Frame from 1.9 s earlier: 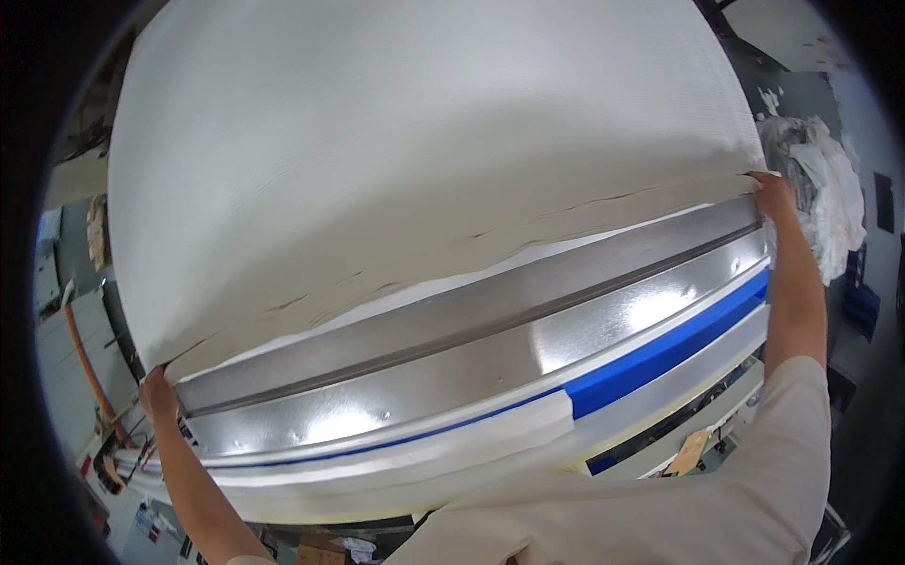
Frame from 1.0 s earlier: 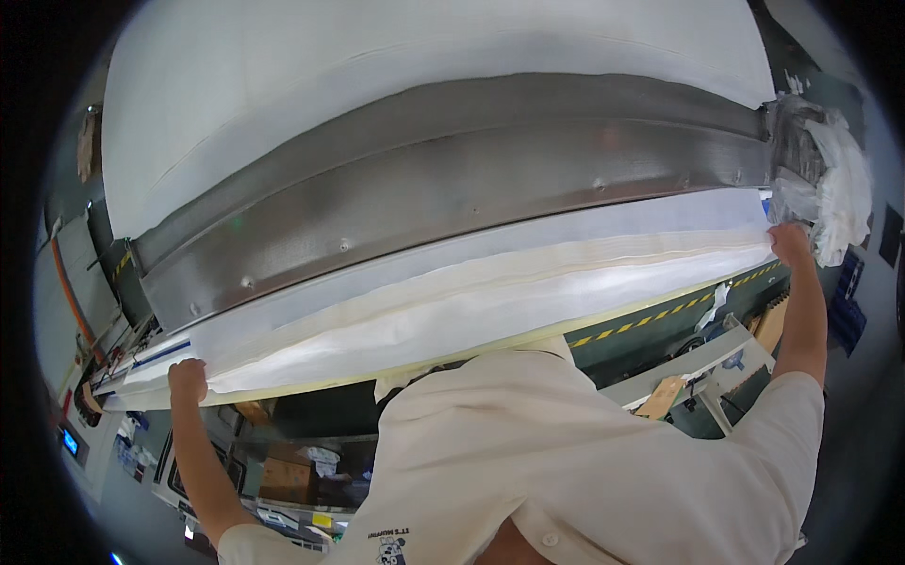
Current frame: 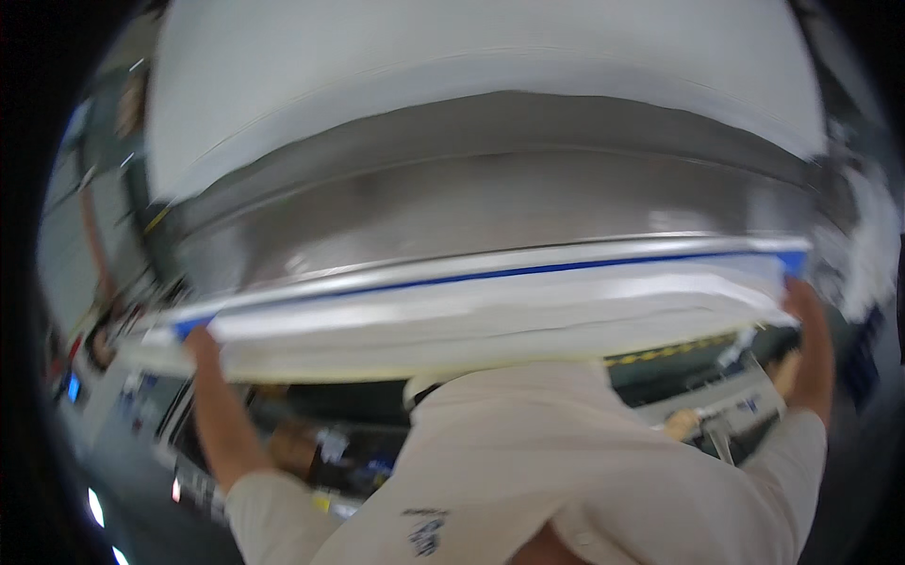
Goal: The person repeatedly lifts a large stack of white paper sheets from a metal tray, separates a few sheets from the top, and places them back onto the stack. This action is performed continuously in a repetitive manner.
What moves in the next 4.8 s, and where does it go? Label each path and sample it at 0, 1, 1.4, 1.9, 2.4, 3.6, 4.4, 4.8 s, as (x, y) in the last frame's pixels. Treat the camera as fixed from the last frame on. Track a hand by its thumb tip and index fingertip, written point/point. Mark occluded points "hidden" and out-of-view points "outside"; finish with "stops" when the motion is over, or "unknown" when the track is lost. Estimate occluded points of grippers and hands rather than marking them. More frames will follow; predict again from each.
folded white paper bundle: (495, 314) (387, 316) stops
folded white paper bundle: hidden hidden hidden hidden hidden (490, 111) (527, 114) (544, 94)
left hand: (212, 343)/(200, 335) (229, 211)/(216, 203) (236, 207)/(220, 199) (228, 208)/(210, 200) (186, 186)/(167, 175) (179, 193)/(183, 192) (168, 207)/(173, 205) (131, 256)/(138, 236)
right hand: (787, 303)/(786, 280) (561, 143)/(563, 138) (194, 156)/(203, 147) (185, 151)/(191, 145) (186, 149)/(192, 142) (729, 86)/(731, 112) (803, 165)/(801, 157) (849, 198)/(846, 181)

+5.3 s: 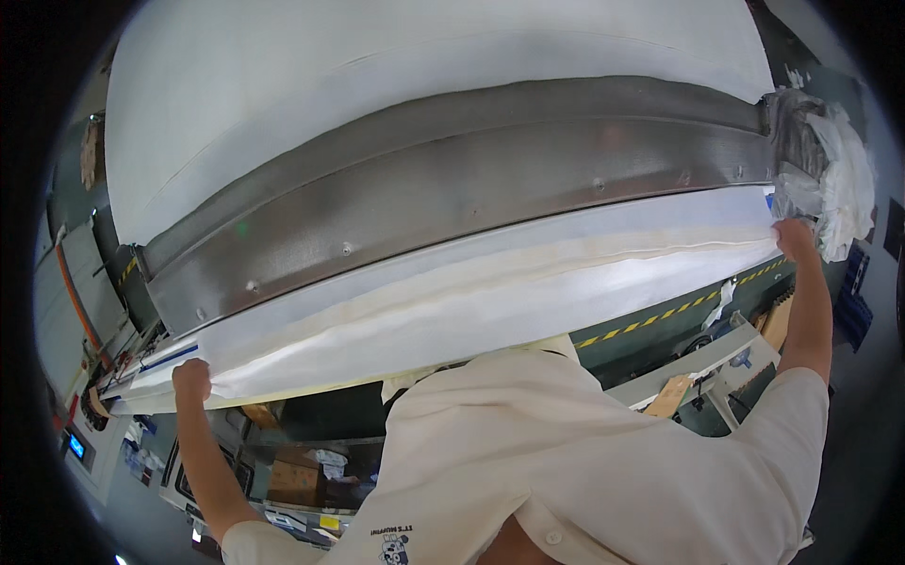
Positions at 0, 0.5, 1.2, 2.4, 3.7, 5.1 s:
folded white paper bundle: (495, 290) (466, 300) (505, 292) (324, 337) stops
folded white paper bundle: hidden hidden hidden hidden (246, 159) (354, 125)
left hand: (200, 380)/(202, 373) (219, 370)/(220, 370) (202, 362)/(196, 355) (194, 240)/(179, 235) (156, 236)/(147, 229) (151, 249)/(141, 233)
right hand: (781, 238)/(776, 228) (778, 248)/(774, 245) (738, 256)/(734, 239) (190, 176)/(200, 169) (145, 210)/(152, 203) (745, 105)/(750, 101)

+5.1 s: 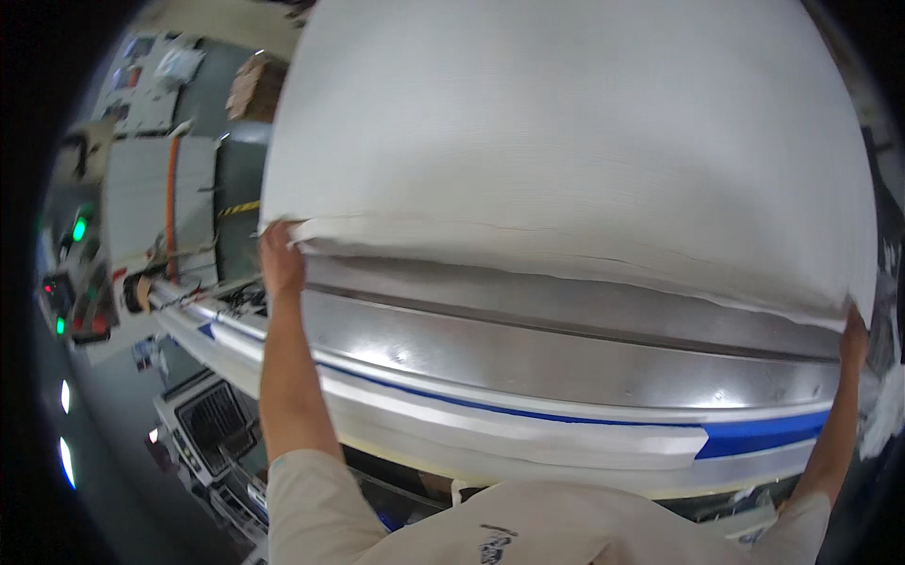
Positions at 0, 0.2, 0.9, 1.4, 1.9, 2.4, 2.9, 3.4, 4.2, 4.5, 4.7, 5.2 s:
folded white paper bundle: (566, 261) (527, 253) (446, 250) (583, 266) (704, 278) (685, 272) (639, 436) (582, 453) (569, 448) (562, 445) stops
left hand: (288, 244)/(283, 223) (297, 244)/(282, 222) (301, 261)/(299, 248) (295, 255)/(301, 226) (278, 225)/(280, 223) (263, 237)/(273, 227) (250, 345)/(263, 332) (296, 383)/(293, 380) (296, 370)/(304, 359) (300, 374)/(306, 366) (297, 378)/(303, 370) (279, 369)/(275, 368)
right hand: (851, 313)/(855, 307) (859, 300)/(861, 296) (393, 256)/(390, 228) (570, 229)/(594, 257) (848, 301)/(850, 305) (871, 336)/(870, 321) (859, 424)/(857, 409) (823, 445)/(824, 446) (824, 446)/(825, 430) stops

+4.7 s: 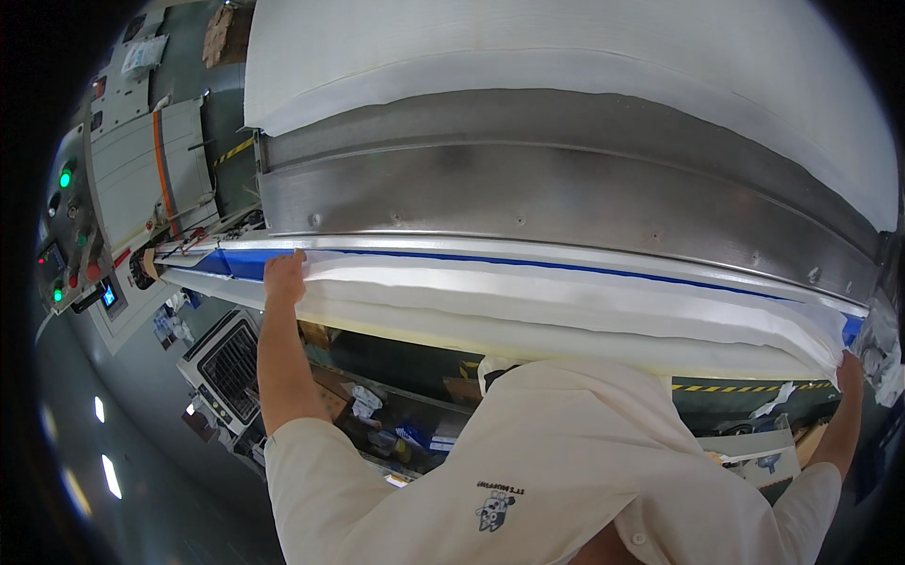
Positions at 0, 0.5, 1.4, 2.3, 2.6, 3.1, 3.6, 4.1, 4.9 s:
folded white paper bundle: (573, 297) (572, 302) (660, 317) (502, 292) (502, 292) (502, 292) (502, 292) (502, 292) hidden
folded white paper bundle: hidden hidden hidden hidden hidden hidden hidden (391, 84) (551, 92)
left hand: (297, 273)/(303, 264) (279, 269)/(276, 270) (285, 244)/(286, 239) (562, 225)/(560, 210) (416, 217)/(414, 204) (356, 148)/(338, 134) (363, 150)/(344, 134) (288, 124)/(266, 113) (278, 154)/(280, 122)
right hand: (843, 368)/(845, 350) (841, 362)/(843, 347) (816, 338)/(818, 330) (702, 341)/(703, 320) (680, 325)/(688, 318) (450, 137)/(462, 132) (288, 92)/(295, 87) (289, 82)/(296, 79) (622, 72)/(648, 102)

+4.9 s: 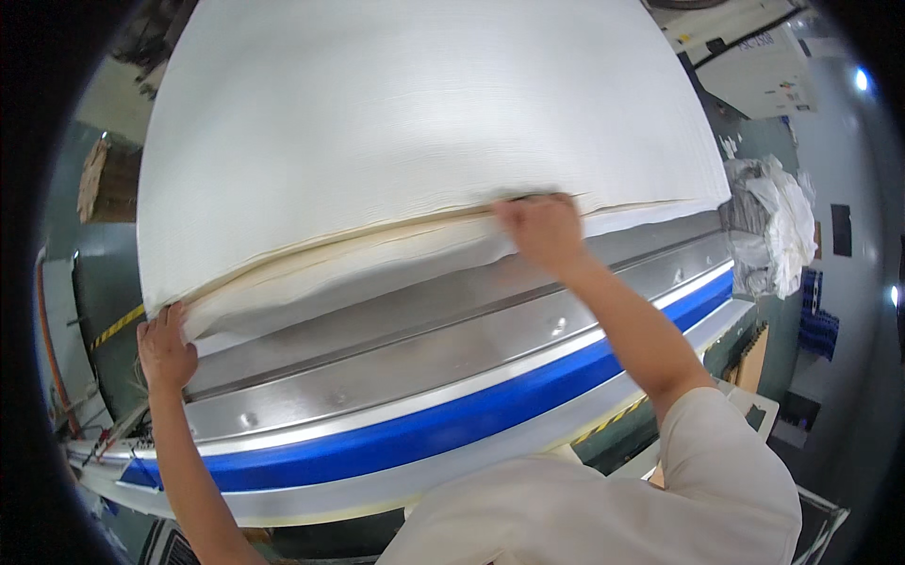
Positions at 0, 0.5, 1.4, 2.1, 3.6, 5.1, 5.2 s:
folded white paper bundle: (445, 243) (599, 207) (595, 239) (574, 353) (517, 413) (184, 485) (184, 485)
left hand: (182, 344)/(177, 305) (154, 308)/(160, 306) (124, 389)/(128, 368) (159, 461)/(163, 445) (179, 486)/(164, 472) (249, 339)/(227, 326) (242, 339)/(218, 324)
right hand: (499, 208)/(519, 224) (691, 188)/(696, 201) (766, 231)/(760, 217) (760, 274)/(753, 262) (706, 326)/(701, 312) (185, 265)/(191, 258) (186, 263)/(191, 256)

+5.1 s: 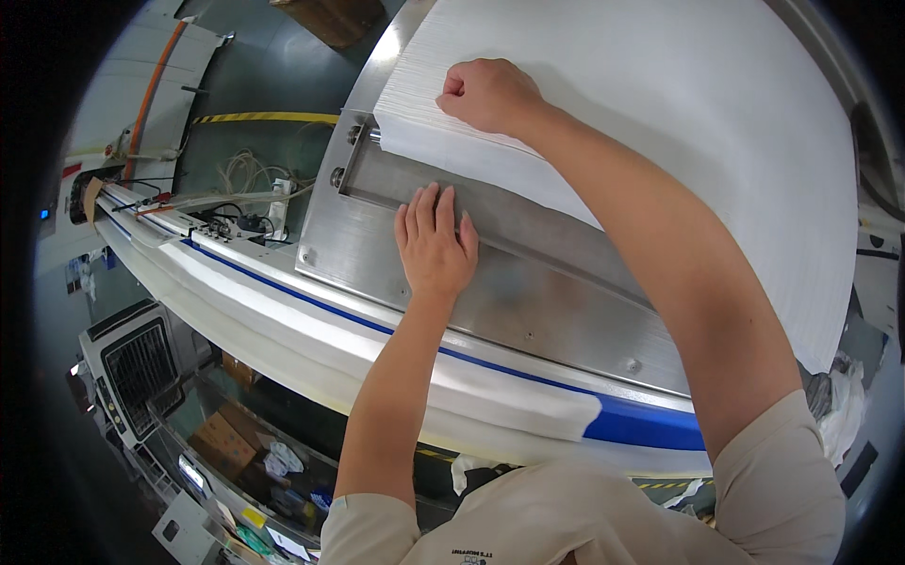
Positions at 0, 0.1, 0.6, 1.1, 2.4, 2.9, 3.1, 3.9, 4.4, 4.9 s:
folded white paper bundle: hidden hidden (581, 184) (590, 208) (668, 270) (731, 311) (735, 314) (729, 385) (640, 433) (623, 429)
left hand: (463, 219)/(449, 190) (457, 213)/(444, 181) (416, 139)/(411, 109) (407, 156)/(405, 124) (372, 175)/(388, 137) (346, 127)/(347, 124) (321, 134)/(323, 131) (246, 227)/(268, 208) (292, 342)/(290, 335) (254, 304)/(248, 289)
right hand: (451, 101)/(456, 100) (454, 100)/(460, 99) (460, 90)/(462, 94) (458, 94)/(457, 94) (696, 260)/(693, 279) (809, 348)/(803, 358) (808, 369)/(809, 365) (816, 433)/(818, 422) (770, 459)/(770, 461) (761, 463)/(763, 460)

